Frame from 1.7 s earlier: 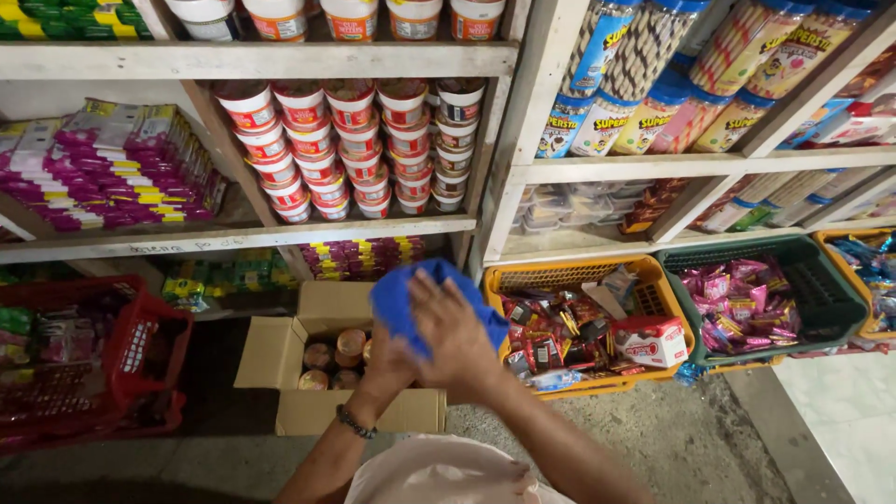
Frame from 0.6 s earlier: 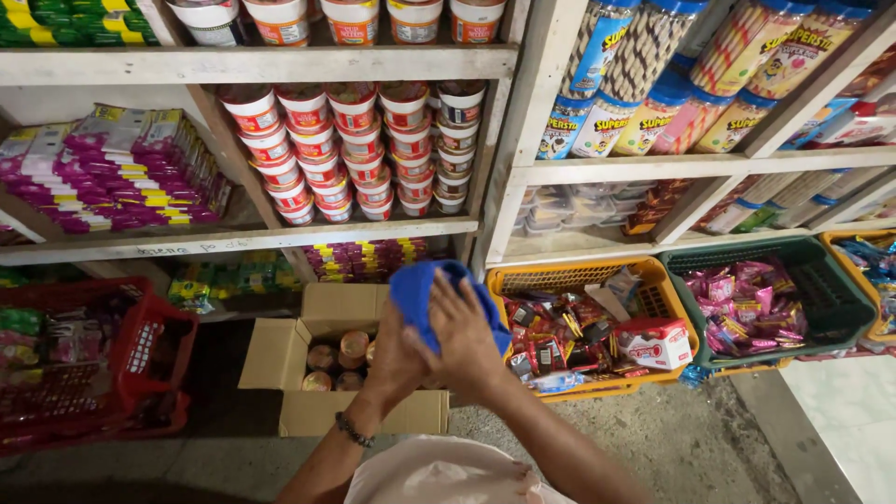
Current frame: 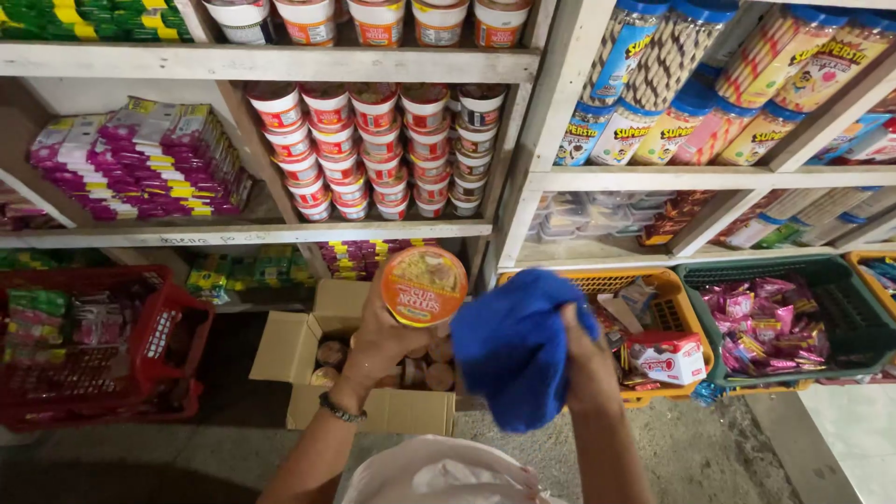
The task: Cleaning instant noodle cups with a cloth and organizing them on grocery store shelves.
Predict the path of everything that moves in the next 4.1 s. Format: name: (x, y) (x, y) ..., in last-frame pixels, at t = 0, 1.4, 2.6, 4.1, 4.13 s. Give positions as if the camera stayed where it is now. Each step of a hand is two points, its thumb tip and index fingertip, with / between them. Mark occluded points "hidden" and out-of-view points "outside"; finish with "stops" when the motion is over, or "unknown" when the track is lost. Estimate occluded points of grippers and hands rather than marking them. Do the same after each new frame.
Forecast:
blue cloth: (518, 347) (478, 322) (484, 327) stops
orange and white noodle cup: (423, 288) (436, 304) (445, 312) stops
left hand: (447, 327)/(417, 257) (430, 322)/(428, 273) (429, 306)/(444, 278) (404, 307)/(433, 281) (404, 302)/(423, 279)
right hand: (570, 308)/(547, 296) (501, 273)/(465, 266) (500, 268)/(471, 268) (512, 278)/(490, 277) (513, 279)/(492, 281)

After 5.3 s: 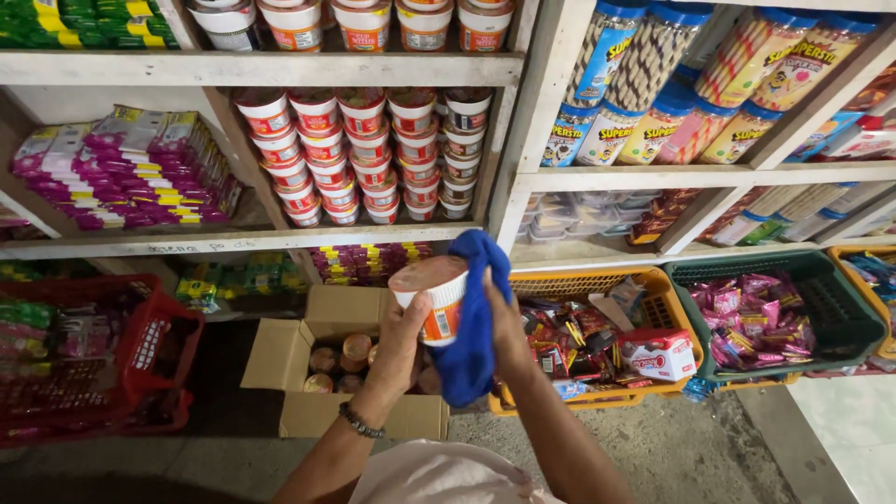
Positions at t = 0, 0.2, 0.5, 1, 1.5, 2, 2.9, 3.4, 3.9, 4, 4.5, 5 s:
blue cloth: (473, 322) (485, 330) (480, 324) (481, 322) (458, 332) (484, 334) (489, 350) (463, 338) (465, 360) (467, 360) (468, 381) (455, 309)
orange and white noodle cup: (431, 298) (446, 306) (442, 299) (447, 295) (423, 280) (447, 310) (459, 312) (438, 298) (400, 276) (415, 281) (454, 290) (445, 294)
left hand: (422, 295)/(428, 268) (423, 298)/(443, 272) (418, 290)/(430, 268) (445, 296)/(438, 265) (414, 281)/(410, 254) (431, 307)/(440, 277) (466, 329)/(439, 261) (456, 304)/(425, 263) (344, 275)/(401, 235) (368, 288)/(405, 241) (478, 332)/(443, 258) (478, 349)/(462, 281)
right hand: (487, 278)/(466, 284) (493, 264)/(461, 266) (497, 262)/(473, 263) (508, 267)/(476, 263) (459, 322)/(462, 293) (504, 269)/(477, 267) (503, 280)/(471, 275) (487, 291)/(462, 283) (495, 305)/(457, 301) (495, 298)/(456, 296) (495, 307)/(464, 304) (462, 322)/(469, 287)

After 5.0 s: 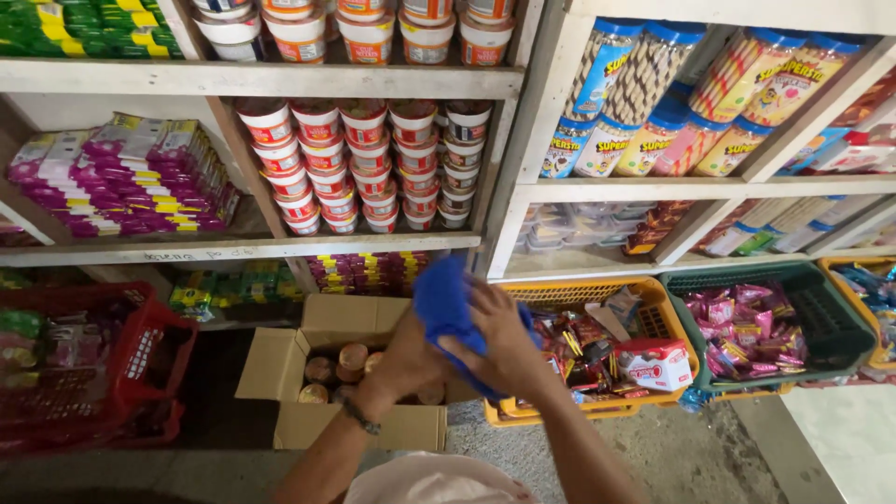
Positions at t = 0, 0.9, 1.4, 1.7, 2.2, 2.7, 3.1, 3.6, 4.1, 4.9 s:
blue cloth: (451, 315) (461, 321) (498, 320) (484, 273) (467, 42) outside outside outside outside outside
orange and white noodle cup: (441, 300) (428, 306) (407, 270) (415, 231) outside outside outside outside outside outside
left hand: (473, 355)/(458, 287) (439, 312)/(421, 279) (399, 257)/(389, 251) (407, 215)/(398, 204) outside outside outside outside outside outside
right hand: (458, 328)/(465, 293) (475, 269)/(441, 264) (474, 286)/(490, 273) (463, 227)/(465, 206) outside outside outside outside outside outside

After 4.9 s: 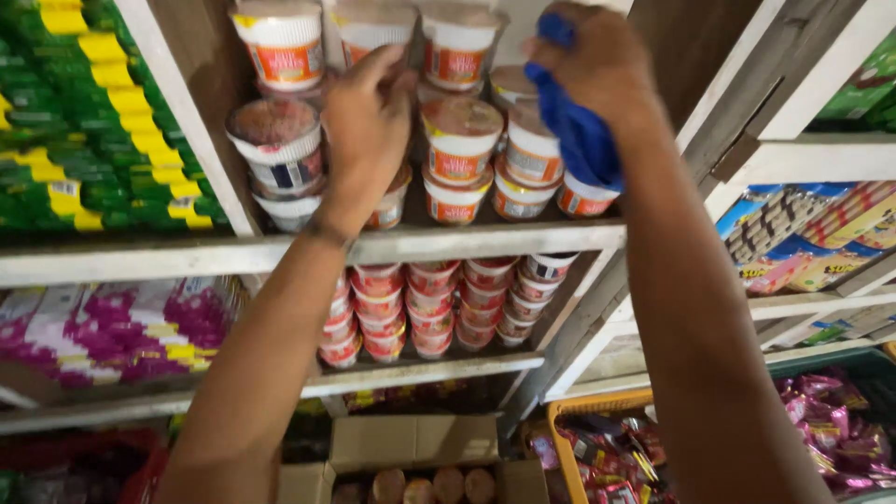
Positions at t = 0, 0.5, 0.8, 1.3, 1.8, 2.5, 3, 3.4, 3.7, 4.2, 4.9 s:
blue cloth: (577, 123) outside outside outside outside outside outside outside outside outside outside
orange and white noodle cup: outside outside outside outside outside (385, 458) (375, 487) outside outside outside outside
left hand: (401, 83)/(398, 56) (402, 494)/(399, 480) outside outside (398, 485)/(377, 467) (396, 465)/(389, 446) (408, 494)/(375, 460) outside/(409, 503) outside outside outside
right hand: (529, 50)/(551, 24) (547, 472)/(538, 451) outside outside outside outside outside outside outside (730, 489)/(664, 473) outside

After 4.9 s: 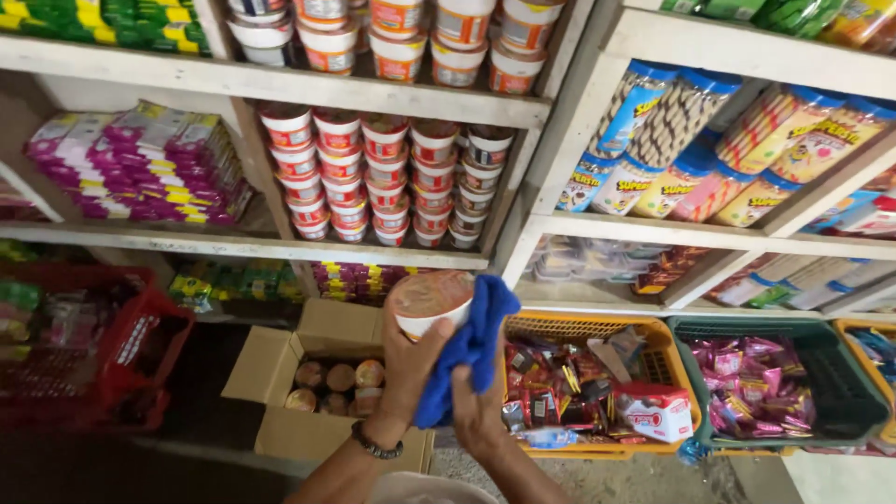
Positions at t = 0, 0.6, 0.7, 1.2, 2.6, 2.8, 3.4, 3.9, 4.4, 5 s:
blue cloth: (469, 347) (530, 298) (529, 290) (439, 291) (467, 332) (472, 346) (456, 326) (465, 343) (469, 340) (492, 336)
orange and white noodle cup: (430, 307) (458, 333) (441, 323) (422, 361) (406, 318) (404, 316) (405, 306) (423, 314) (435, 304) (438, 311)
left hand: (451, 321)/(421, 279) (481, 375)/(448, 268) (472, 364)/(442, 269) (465, 352)/(444, 290) (437, 362)/(417, 287) (379, 333)/(413, 279) (412, 314)/(404, 275) (432, 318)/(418, 279) (415, 296)/(418, 266) (385, 279)/(432, 267)
right hand: (469, 357)/(496, 308) (556, 258)/(520, 243) (543, 278)/(529, 254) (433, 278)/(435, 235) (485, 285)/(464, 273) (498, 288)/(459, 269) (472, 312)/(464, 298) (475, 302)/(468, 284) (505, 297)/(493, 283) (514, 285)/(487, 266)

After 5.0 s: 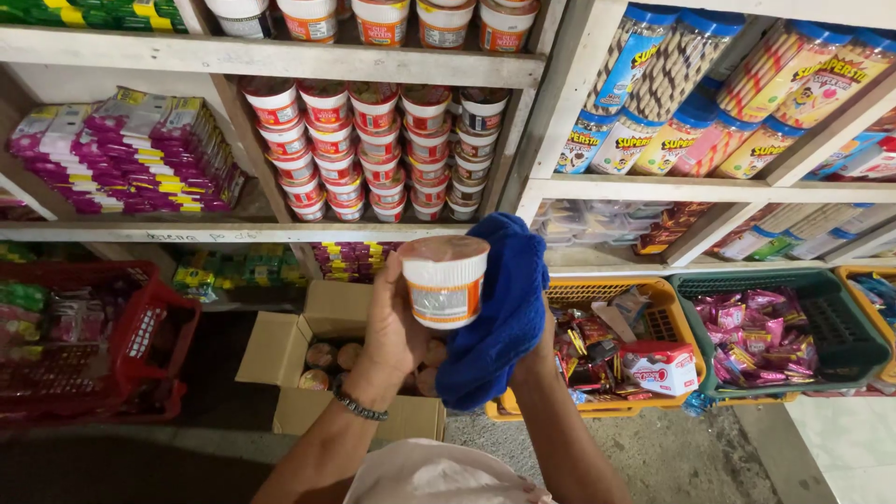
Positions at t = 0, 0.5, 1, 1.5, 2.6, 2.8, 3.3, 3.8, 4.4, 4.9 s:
blue cloth: (497, 311) (461, 324) (499, 312) (483, 309) (472, 332) (475, 320) (476, 318) (470, 328) (478, 316) (474, 320)
orange and white noodle cup: (444, 281) (437, 273) (462, 295) (448, 287) (440, 297) (439, 289) (441, 288) (431, 281) (444, 271) (436, 331)
left hand: (386, 257)/(433, 244) (398, 279)/(421, 258) (423, 281)/(453, 261) (447, 288)/(440, 257) (392, 294)/(441, 265) (400, 297)/(434, 263) (415, 302)/(439, 263) (391, 291)/(438, 254) (462, 308)/(436, 259) (470, 364)/(455, 274)
right hand: (517, 259)/(488, 241) (466, 315)/(496, 273) (519, 248)/(484, 241) (499, 274)/(504, 251) (502, 286)/(485, 269) (490, 297)/(496, 268) (493, 295)/(499, 268) (506, 291)/(488, 279) (482, 321)/(501, 287) (495, 360)/(478, 314)

